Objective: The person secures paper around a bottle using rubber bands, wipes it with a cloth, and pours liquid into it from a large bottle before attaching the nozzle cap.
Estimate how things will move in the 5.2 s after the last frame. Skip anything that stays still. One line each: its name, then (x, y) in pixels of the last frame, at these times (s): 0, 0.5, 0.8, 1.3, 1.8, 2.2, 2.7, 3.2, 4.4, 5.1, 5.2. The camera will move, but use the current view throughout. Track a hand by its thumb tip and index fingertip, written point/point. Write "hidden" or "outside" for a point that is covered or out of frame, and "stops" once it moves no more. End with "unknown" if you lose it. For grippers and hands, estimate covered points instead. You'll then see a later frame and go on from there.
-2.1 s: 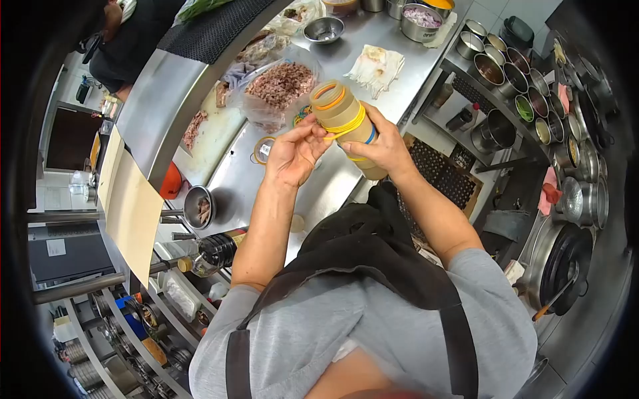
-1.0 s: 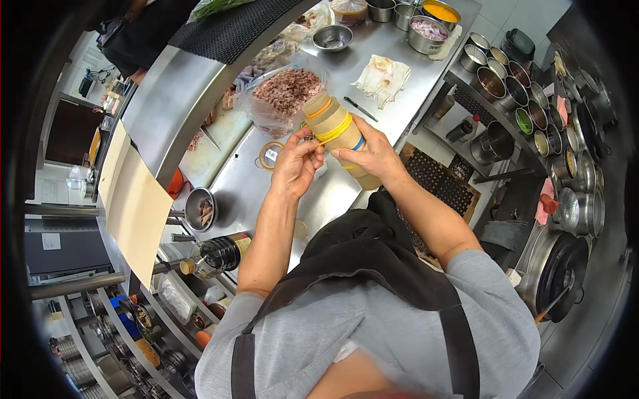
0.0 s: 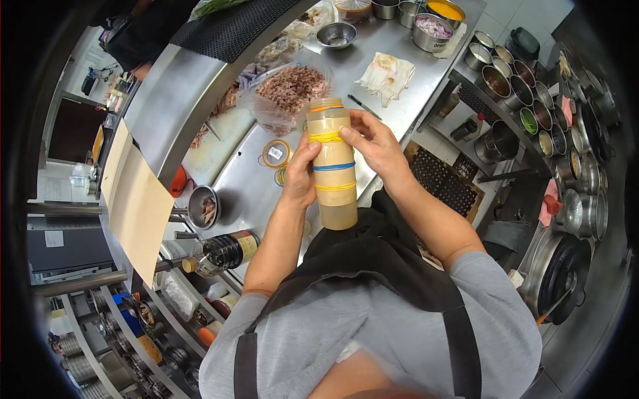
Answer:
squeeze bottle wrapped in brown paper: (332, 165) (334, 179) (337, 183) (340, 180) (339, 181) (337, 185) (344, 165) (349, 168) (342, 179) (373, 130) (371, 123)
left hand: (315, 142)/(326, 123) (302, 150)/(345, 139) (306, 159)/(347, 146) (328, 167)/(335, 134) (308, 153)/(342, 142) (305, 149)/(347, 144) (317, 143)/(324, 127) (337, 156)/(324, 124) (333, 164)/(329, 132) (344, 155)/(330, 126) (367, 181)/(362, 146)
right hand: (342, 130)/(345, 113) (351, 148)/(348, 127) (351, 148)/(350, 132) (342, 165)/(352, 120) (342, 161)/(349, 129) (356, 152)/(351, 131) (341, 166)/(343, 130) (350, 166)/(345, 139) (355, 157)/(345, 153) (368, 131)/(365, 111) (372, 122)/(365, 105)

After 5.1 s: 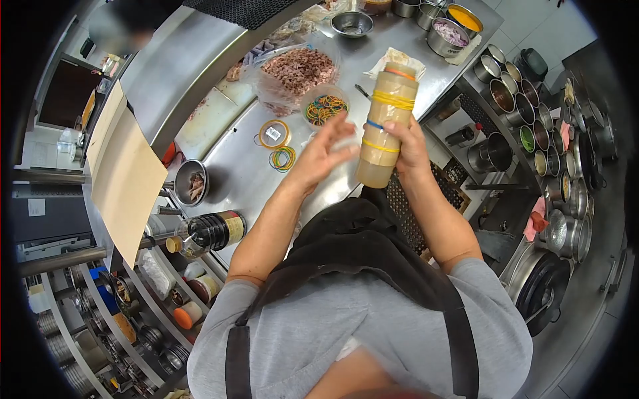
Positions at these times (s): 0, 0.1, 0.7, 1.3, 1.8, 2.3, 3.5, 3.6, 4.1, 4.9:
squeeze bottle wrapped in brown paper: (386, 124) (387, 116) (366, 103) (365, 103) (373, 111) (376, 118) (361, 120) (367, 117) (350, 153) (331, 152)
left hand: (357, 145)/(342, 113) (376, 174)/(372, 138) (366, 156)/(351, 122) (351, 150)/(352, 127) (364, 159)/(345, 127) (350, 148)/(351, 125) (366, 165)/(349, 133) (371, 168)/(350, 130) (348, 154)/(332, 110) (314, 133)/(306, 115)
right hand: (383, 124)/(380, 103) (390, 115)/(382, 97) (363, 126)/(361, 110) (370, 129)/(363, 116) (371, 119)/(371, 102) (378, 123)/(374, 105) (369, 123)/(382, 103) (353, 142)/(365, 114) (348, 177)/(360, 128) (338, 182)/(348, 156)

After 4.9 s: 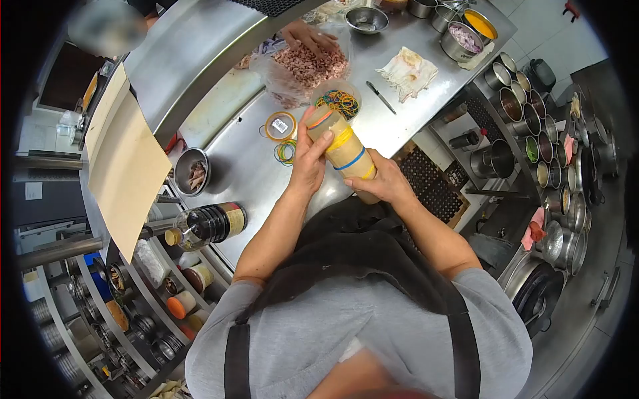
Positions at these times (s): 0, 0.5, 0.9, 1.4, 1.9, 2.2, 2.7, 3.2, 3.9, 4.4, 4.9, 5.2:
squeeze bottle wrapped in brown paper: (342, 151) (312, 159) (326, 162) (393, 128) (385, 120) stops
left hand: (327, 130)/(319, 110) (258, 130)/(286, 117) (306, 141)/(300, 121) (332, 101)/(334, 98) (341, 110)/(344, 105) (330, 104)/(330, 100) (326, 106)/(328, 101) (324, 98)/(325, 93) (334, 95)/(336, 91) (329, 96)/(327, 95) (329, 103)/(329, 103) (325, 100)/(324, 98)
right hand: (348, 182)/(358, 155) (330, 196)/(337, 162) (336, 188)/(341, 149) (379, 140)/(398, 122) (373, 139)/(393, 109) (386, 165)/(403, 141) (372, 180)/(378, 165) (373, 186)/(379, 173) (379, 195)/(385, 183) stops

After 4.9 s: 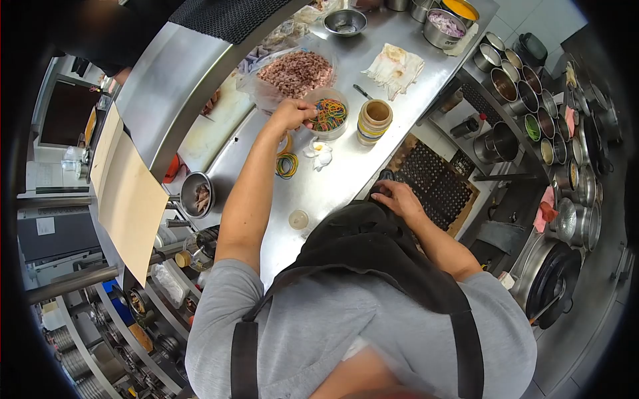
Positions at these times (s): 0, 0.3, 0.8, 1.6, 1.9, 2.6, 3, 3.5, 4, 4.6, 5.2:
squeeze bottle wrapped in brown paper: (373, 121) (373, 121) (373, 121) (373, 121) (373, 121) (373, 121) (373, 121) (373, 121) (373, 121) (373, 121) (370, 137)
blue rubber band: hidden hidden hidden hidden hidden (333, 137) (388, 189) (390, 154) (376, 99) (370, 140) (375, 149)
left hand: (316, 113)/(316, 112) (312, 111)/(312, 109) (332, 145)/(337, 112) (332, 110)/(333, 105) (334, 108)/(333, 103) (341, 146)/(340, 121) (388, 192)/(396, 170) (374, 125)/(368, 111) (355, 103)/(358, 109) (359, 117)/(364, 124) (362, 121)/(366, 129)
right hand: (375, 197)/(379, 185) (378, 198)/(383, 186) (373, 189)/(375, 175) (393, 202)/(393, 198) (396, 200)/(396, 198) (381, 195)/(382, 185) (390, 198)/(383, 193) (407, 163)/(408, 164) (393, 99)/(396, 103) (382, 118)/(382, 122) (387, 141)/(384, 137)

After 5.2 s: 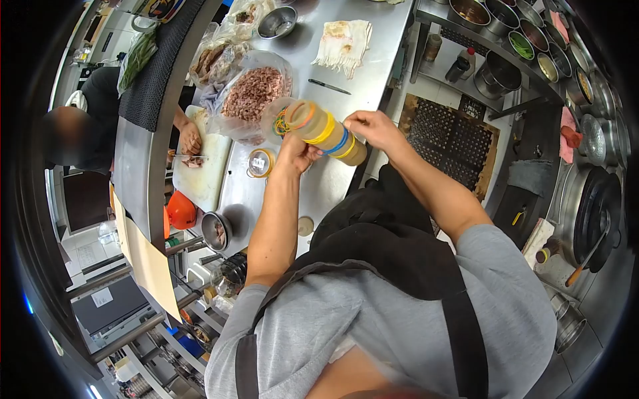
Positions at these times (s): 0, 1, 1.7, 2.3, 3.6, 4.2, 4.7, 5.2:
squeeze bottle wrapped in brown paper: (326, 133) (290, 106) (280, 129) (278, 143) (324, 166) (327, 129) (344, 122) (341, 119)
blue rubber band: (338, 142) (314, 120) (288, 137) (279, 150) (327, 183) (315, 147) hidden hidden
left hand: (314, 120)/(321, 125) (283, 138)/(287, 127) (291, 153)/(276, 121) (263, 165)/(270, 126) (308, 164)/(293, 136) (292, 178)/(278, 163) (277, 182)/(273, 178) (264, 176)/(256, 167)
right hand: (345, 129)/(346, 125) (314, 146)/(318, 97) (293, 167)/(295, 125) (295, 144)/(298, 134) (316, 161)/(316, 130) (318, 152)/(322, 110) (337, 142)/(344, 104) (336, 140)/(342, 113)

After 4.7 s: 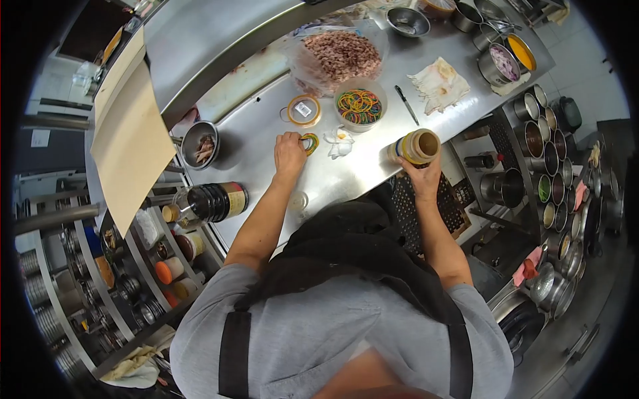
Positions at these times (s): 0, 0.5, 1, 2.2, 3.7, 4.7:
squeeze bottle wrapped in brown paper: (415, 149) (413, 143) (416, 146) (410, 147) (401, 171) (404, 152)
crumpled white tissue: (339, 143) (339, 143) (339, 143) (339, 143) (339, 143) (310, 142)
left hand: (302, 143)/(300, 137) (303, 131)/(302, 117) (314, 93)/(311, 78) (272, 110)/(271, 108) (387, 173)/(392, 142) (307, 156)/(313, 143)
right hand: (399, 159)/(427, 137) (398, 155)/(417, 139) (401, 157)/(421, 137) (398, 159)/(416, 140) (390, 188)/(409, 164) (383, 169)/(400, 151)

